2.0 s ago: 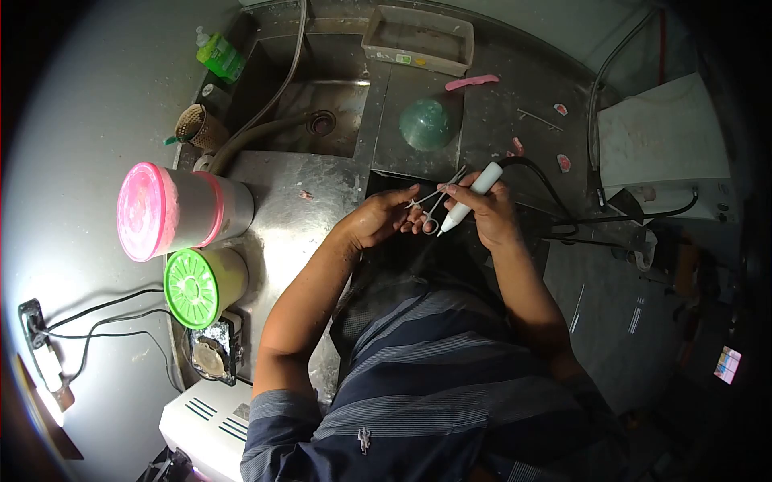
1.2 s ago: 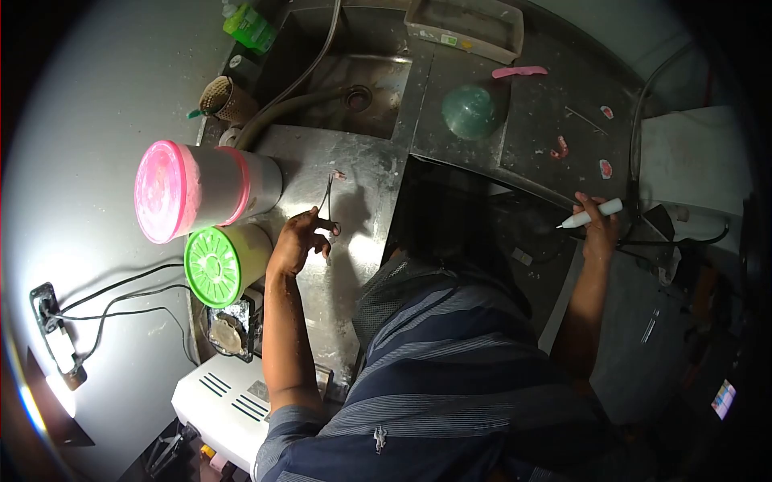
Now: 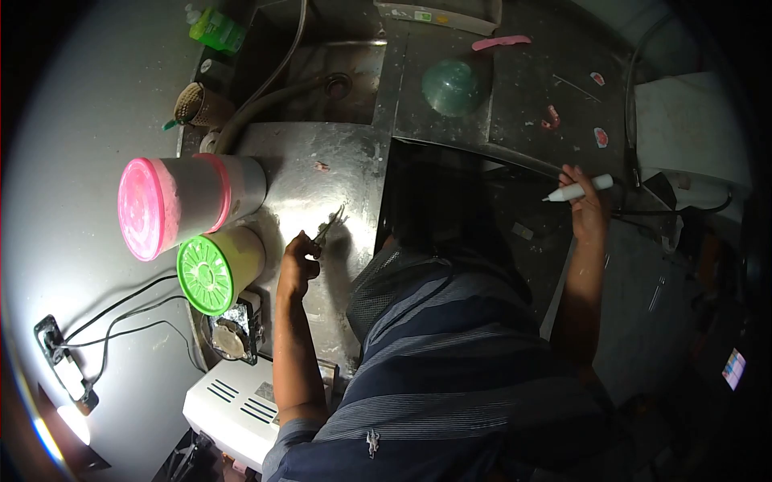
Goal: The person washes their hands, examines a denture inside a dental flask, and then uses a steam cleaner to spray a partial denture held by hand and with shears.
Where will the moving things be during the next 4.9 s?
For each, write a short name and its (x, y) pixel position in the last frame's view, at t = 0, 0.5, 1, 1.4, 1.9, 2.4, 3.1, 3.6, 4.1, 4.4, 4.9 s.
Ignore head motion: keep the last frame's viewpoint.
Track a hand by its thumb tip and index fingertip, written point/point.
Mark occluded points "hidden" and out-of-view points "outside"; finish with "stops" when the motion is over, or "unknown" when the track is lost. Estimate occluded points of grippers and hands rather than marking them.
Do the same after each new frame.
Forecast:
metal forceps (shears): (327, 229) (325, 230) (314, 216) (307, 200) (309, 184) (311, 181) (401, 150) (514, 155) (563, 173) stops
white steam cleaner wand: (579, 189) (570, 187) (574, 185) (573, 195) (573, 209) (575, 216) (605, 207) (660, 230) (635, 181) stops
small pink partial denture: (322, 166) (322, 166) (322, 166) (322, 166) (322, 166) (325, 169) (374, 107) (478, 101) (527, 110) stops
left hand: (304, 235)/(313, 245) (307, 255)/(313, 259) (313, 236)/(313, 238) (299, 194)/(304, 204) (304, 166)/(284, 187) (310, 163)/(293, 180) (402, 180)/(392, 181) (518, 193)/(499, 194) (570, 209)/(551, 223) stops
right hand: (579, 177)/(572, 166) (568, 170)/(565, 167) (570, 169)/(567, 168) (571, 177)/(569, 177) (569, 191)/(569, 193) (573, 197)/(570, 201) (622, 212)/(610, 193) (662, 257)/(668, 214) (629, 182)/(640, 164) (621, 176)/(633, 159) (622, 177)/(632, 161)

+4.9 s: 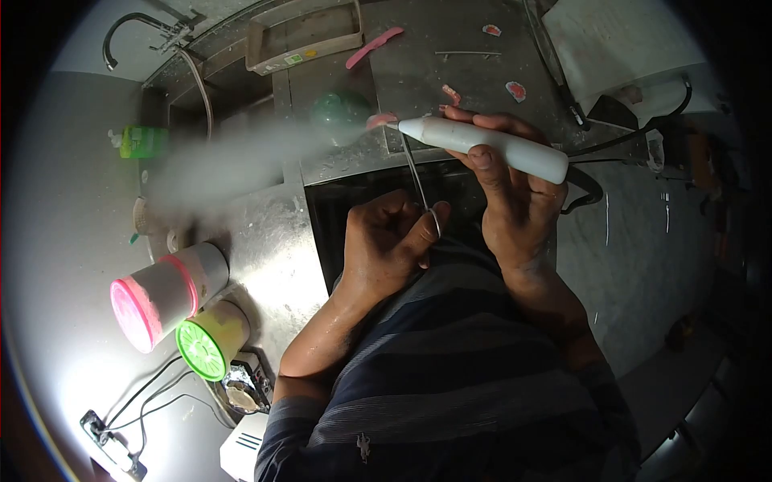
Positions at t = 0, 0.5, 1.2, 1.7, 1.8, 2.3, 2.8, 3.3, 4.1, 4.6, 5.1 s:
metal forceps (shears): (416, 177) (411, 176) (339, 167) (339, 167) (340, 168) (342, 168) (344, 169) (344, 171) (343, 171) (341, 171) (407, 172)
white steam cleaner wand: (485, 145) (488, 146) (469, 148) (457, 148) (456, 149) (445, 155) (441, 159) (443, 159) (446, 160) (447, 157) (512, 144)
small pink partial denture: (381, 120) (376, 120) (358, 122) (355, 121) (355, 122) (355, 130) (356, 135) (355, 136) (358, 138) (357, 135) (375, 126)
left hand: (442, 215)/(429, 226) (428, 206)/(418, 232) (283, 195)/(333, 220) (282, 194)/(330, 222) (284, 193)/(330, 225) (291, 187)/(321, 241) (296, 187)/(323, 233) (295, 188)/(323, 236) (295, 188)/(320, 238) (291, 188)/(318, 240) (429, 206)/(413, 225)
right hand: (468, 150)/(478, 121) (478, 150)/(485, 122) (445, 159)/(461, 126) (433, 158)/(443, 128) (430, 157)/(440, 129) (419, 162)/(430, 141) (419, 167)/(426, 139) (423, 167)/(428, 141) (428, 167)/(435, 140) (427, 165)/(434, 138) (493, 148)/(499, 123)

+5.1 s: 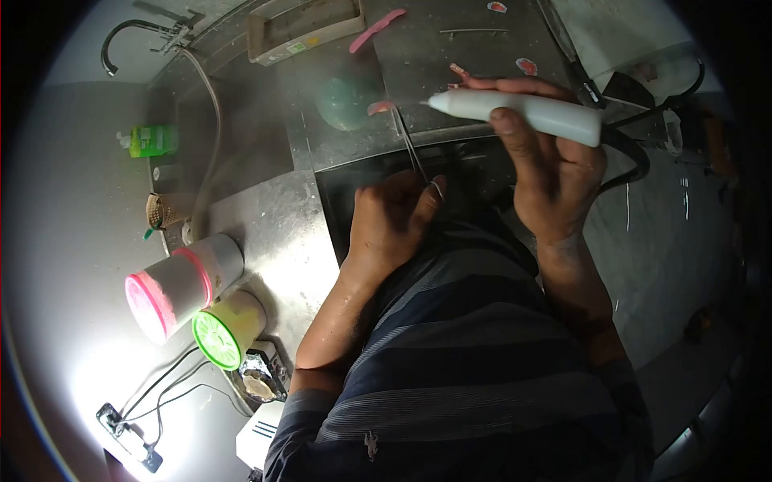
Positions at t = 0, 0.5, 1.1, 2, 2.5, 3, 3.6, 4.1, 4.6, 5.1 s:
metal forceps (shears): (413, 151) (416, 153) (416, 150) (396, 156) (385, 159) (385, 164) (349, 154) (359, 154) (352, 157) (354, 160)
white steam cleaner wand: (516, 112) (467, 115) (469, 110) (510, 119) (513, 113) (539, 145) (550, 159) (562, 195) (558, 204) (536, 176)
small pink partial denture: (380, 107) (382, 108) (382, 103) (408, 139) (393, 149) (407, 169) (405, 160) (417, 169) (412, 155) (412, 154)
left hand: (437, 186)/(422, 206) (442, 187)/(421, 208) (442, 182)/(418, 201) (402, 182)/(394, 194) (392, 180)/(387, 182) (377, 189)/(376, 176) (303, 163)/(306, 156) (317, 164)/(310, 168) (297, 186)/(295, 199) (297, 196)/(299, 208)
right hand: (496, 116)/(501, 91) (447, 125)/(446, 101) (448, 121)/(453, 95) (497, 126)/(499, 98) (510, 118)/(501, 92) (565, 164)/(545, 106) (552, 167)/(542, 127) (568, 209)/(559, 151) (544, 214)/(549, 175) (522, 185)/(521, 160)

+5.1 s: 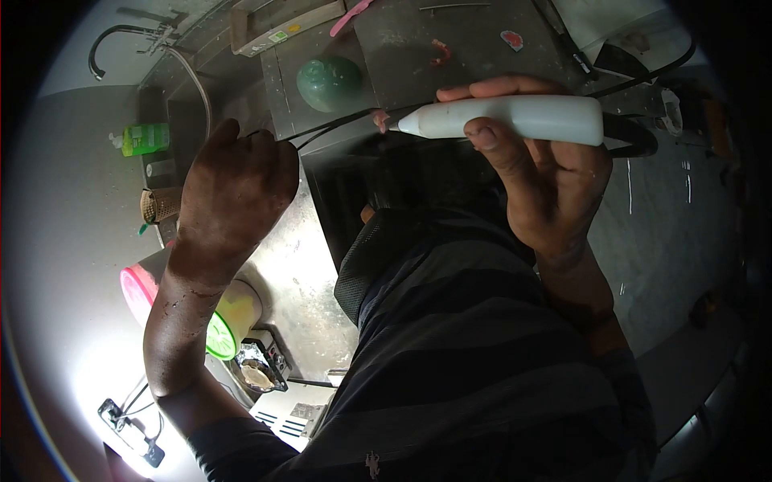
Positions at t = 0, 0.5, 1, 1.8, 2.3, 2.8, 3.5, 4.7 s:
metal forceps (shears): (320, 130) (320, 133) (332, 147) (342, 167) (349, 171) (352, 166) (397, 161) (348, 185)
white steam cleaner wand: (501, 118) (506, 111) (512, 103) (533, 84) (525, 87) (516, 91) (524, 95) (540, 76)
small pink partial denture: (380, 119) (378, 122) (382, 113) (296, 110) (302, 113) (304, 103) (336, 95) (352, 130)
left hand: (266, 171)/(266, 181) (265, 173)/(267, 181) (303, 187)/(280, 189) (372, 210)/(330, 221) (393, 234)/(341, 233) (393, 243)/(365, 242) (431, 204)/(399, 230) (312, 259)/(341, 230)
right hand: (485, 128)/(482, 102) (490, 118)/(486, 94) (500, 103)/(497, 75) (580, 121)/(549, 38) unknown

